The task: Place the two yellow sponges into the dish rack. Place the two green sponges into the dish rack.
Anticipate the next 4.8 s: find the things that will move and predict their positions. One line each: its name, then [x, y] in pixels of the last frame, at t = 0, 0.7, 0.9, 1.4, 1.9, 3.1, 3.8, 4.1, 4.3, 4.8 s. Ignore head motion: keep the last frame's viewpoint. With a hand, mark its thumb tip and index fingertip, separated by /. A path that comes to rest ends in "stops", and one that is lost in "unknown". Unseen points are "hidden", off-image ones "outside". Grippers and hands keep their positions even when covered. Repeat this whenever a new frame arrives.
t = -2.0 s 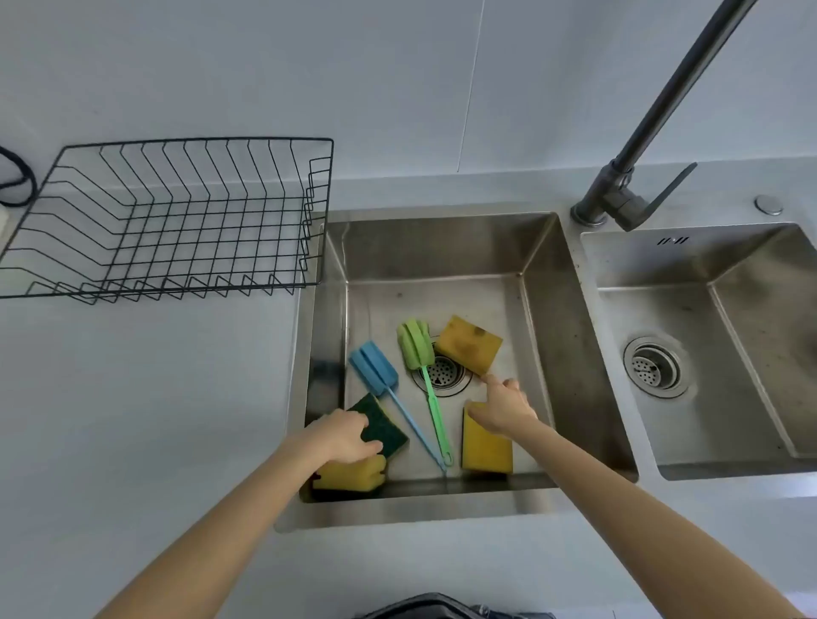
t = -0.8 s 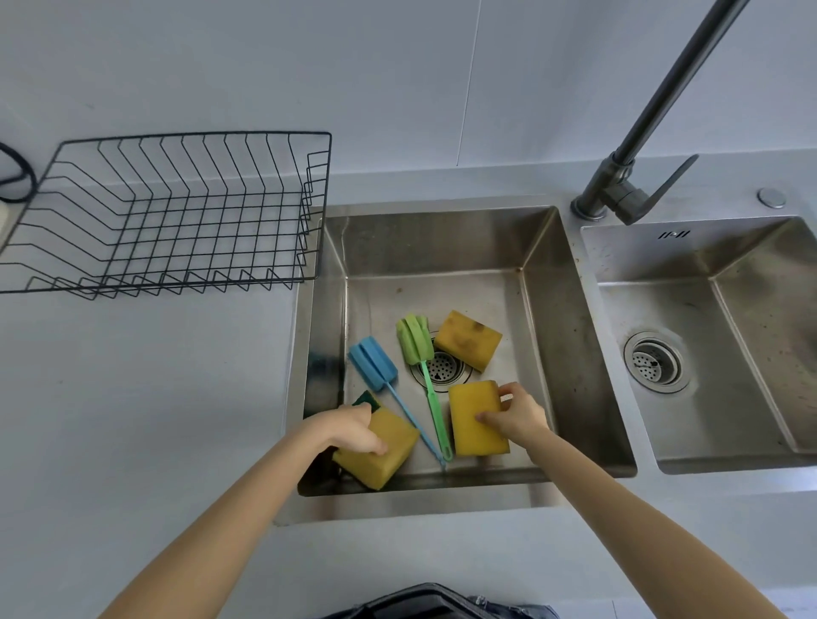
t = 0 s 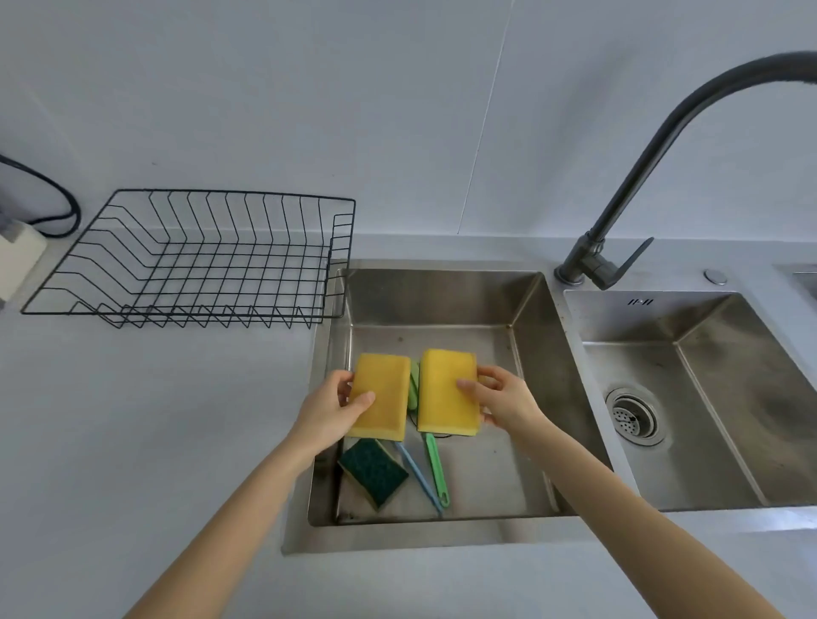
yellow sponge: [379, 397] [287, 290] [261, 271] [247, 269] [246, 266] [264, 248] stops
bright yellow sponge: [448, 392] [367, 236] [334, 218] [297, 232] [295, 243] [298, 243] [308, 247] stops
left hand: [375, 387]/[360, 370] [267, 284]/[254, 271] [239, 264]/[226, 252] [229, 264]/[216, 254] [228, 261]/[213, 251] [256, 235]/[244, 229] [326, 225]/[321, 202] [390, 266]/[388, 241] [415, 312]/[412, 283] [404, 416]/[401, 396]
right hand: [456, 379]/[468, 368] [381, 225]/[389, 226] [346, 212]/[356, 215] [311, 226]/[315, 225] [302, 265]/[293, 232] [306, 262]/[291, 228] [370, 253]/[375, 214] [429, 287]/[435, 245] [457, 319]/[458, 277] [464, 380]/[469, 352]

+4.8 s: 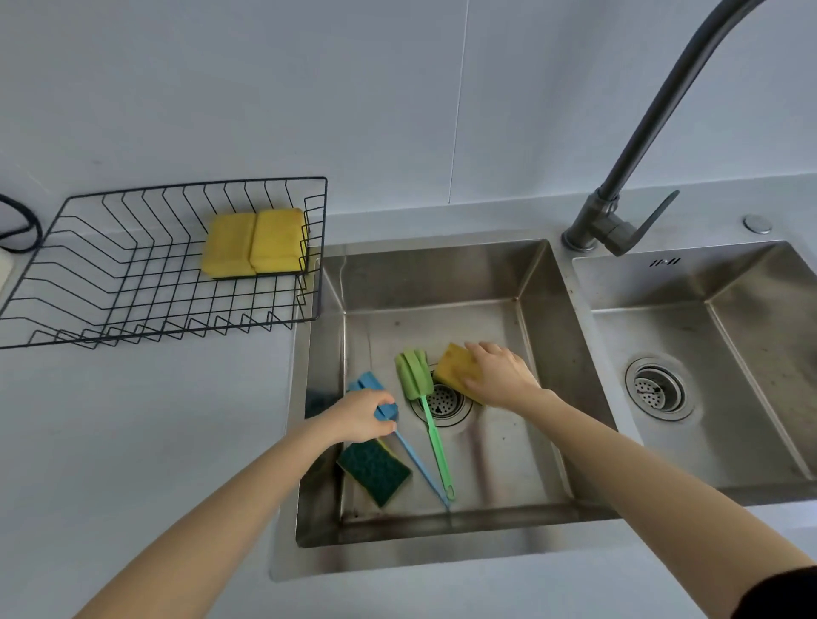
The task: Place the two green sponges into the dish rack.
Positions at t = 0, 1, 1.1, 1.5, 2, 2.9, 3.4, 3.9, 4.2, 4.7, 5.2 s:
stained yellow sponge with dark spots: [458, 368] [463, 375] [462, 380] [465, 399] [461, 383] [425, 322] [346, 265] [243, 240] [191, 218] [140, 225] [164, 250]
green-backed dirty yellow sponge: [374, 470] [385, 483] [384, 485] [389, 472] [387, 419] [371, 340] [284, 292] [187, 271] [104, 263] [92, 267] [105, 270]
left hand: [397, 421]/[395, 395] [378, 469]/[385, 442] [379, 470]/[383, 446] [392, 466]/[385, 436] [394, 420]/[372, 402] [354, 325]/[354, 324] [266, 291]/[261, 281] [155, 270]/[159, 255] [69, 264]/[70, 251] [62, 263]/[50, 254] [75, 265]/[59, 257]
right hand: [461, 375]/[467, 341] [469, 388]/[486, 365] [465, 394]/[484, 374] [466, 407]/[492, 388] [460, 389]/[487, 370] [419, 337]/[446, 314] [341, 281]/[373, 257] [237, 248]/[271, 229] [185, 213]/[227, 208] [150, 225]/[165, 228] [166, 247]/[190, 229]

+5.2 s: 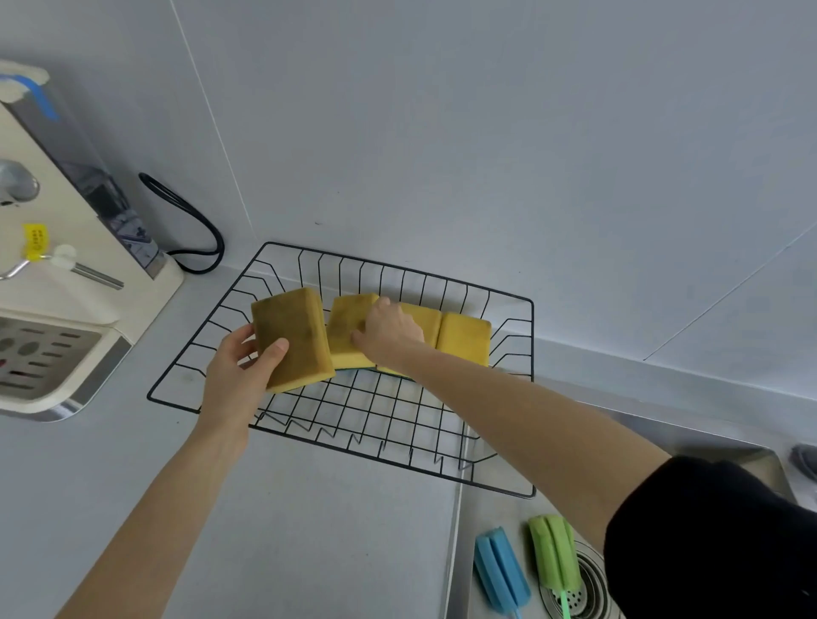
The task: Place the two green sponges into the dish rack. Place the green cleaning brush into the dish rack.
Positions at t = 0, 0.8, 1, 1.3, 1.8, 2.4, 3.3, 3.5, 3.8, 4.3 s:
green-backed dirty yellow sponge: [292, 340] [301, 316] [305, 312] [315, 323] [317, 318] [304, 318] stops
green cleaning brush: [564, 604] [564, 604] [564, 604] [564, 604] [564, 604] [564, 604] [564, 604] [564, 604] [564, 604] outside
left hand: [281, 337]/[260, 317] [282, 309]/[271, 295] [287, 302]/[279, 290] [308, 310]/[296, 296] [321, 312]/[295, 288] [401, 314]/[386, 271] [678, 514]/[667, 434] [679, 553]/[670, 478] [639, 591]/[638, 520] [579, 606]/[592, 551]
right hand: [358, 331]/[379, 313] [362, 355]/[352, 309] [360, 352]/[351, 307] [358, 353]/[350, 308] [358, 359]/[352, 304] [456, 370]/[460, 308] [686, 537]/[691, 462] [673, 564]/[677, 496] [635, 596]/[630, 542] outside

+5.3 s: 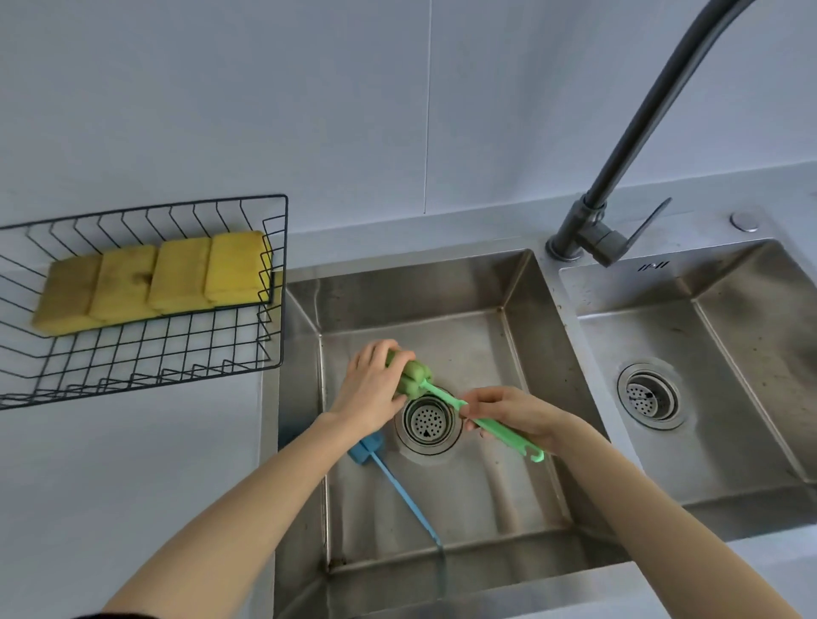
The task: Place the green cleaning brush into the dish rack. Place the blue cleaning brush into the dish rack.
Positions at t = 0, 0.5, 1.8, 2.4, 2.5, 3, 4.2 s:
green cleaning brush: [451, 400] [436, 337] [271, 285] [268, 283] [263, 284] stops
left hand: [408, 388]/[413, 348] [378, 338]/[379, 294] [226, 315]/[213, 285] [228, 306]/[206, 264] [229, 298]/[209, 254] [315, 306]/[319, 259] [358, 450]/[375, 417]
right hand: [460, 410]/[449, 408] [483, 370]/[476, 371] [329, 235]/[322, 240] [334, 253]/[350, 253] [338, 263]/[358, 256] [394, 321]/[401, 300] [405, 503]/[409, 485]

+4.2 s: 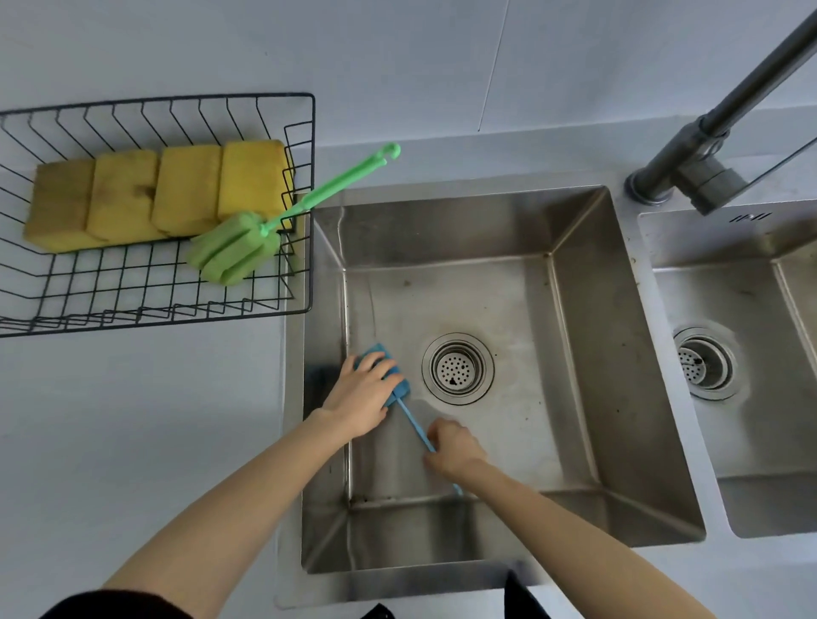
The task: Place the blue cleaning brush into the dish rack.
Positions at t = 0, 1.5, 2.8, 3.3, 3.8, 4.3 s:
blue cleaning brush: [407, 413] [475, 348] [261, 228] [282, 254] [286, 253] [285, 262]
left hand: [384, 398]/[402, 365] [428, 372]/[420, 330] [197, 251]/[205, 221] [231, 263]/[230, 247] [238, 276]/[234, 249] [248, 277]/[235, 248]
right hand: [429, 452]/[433, 434] [549, 310]/[561, 315] [364, 173]/[358, 174] [370, 204]/[368, 204] [361, 213]/[363, 209] [363, 228]/[365, 222]

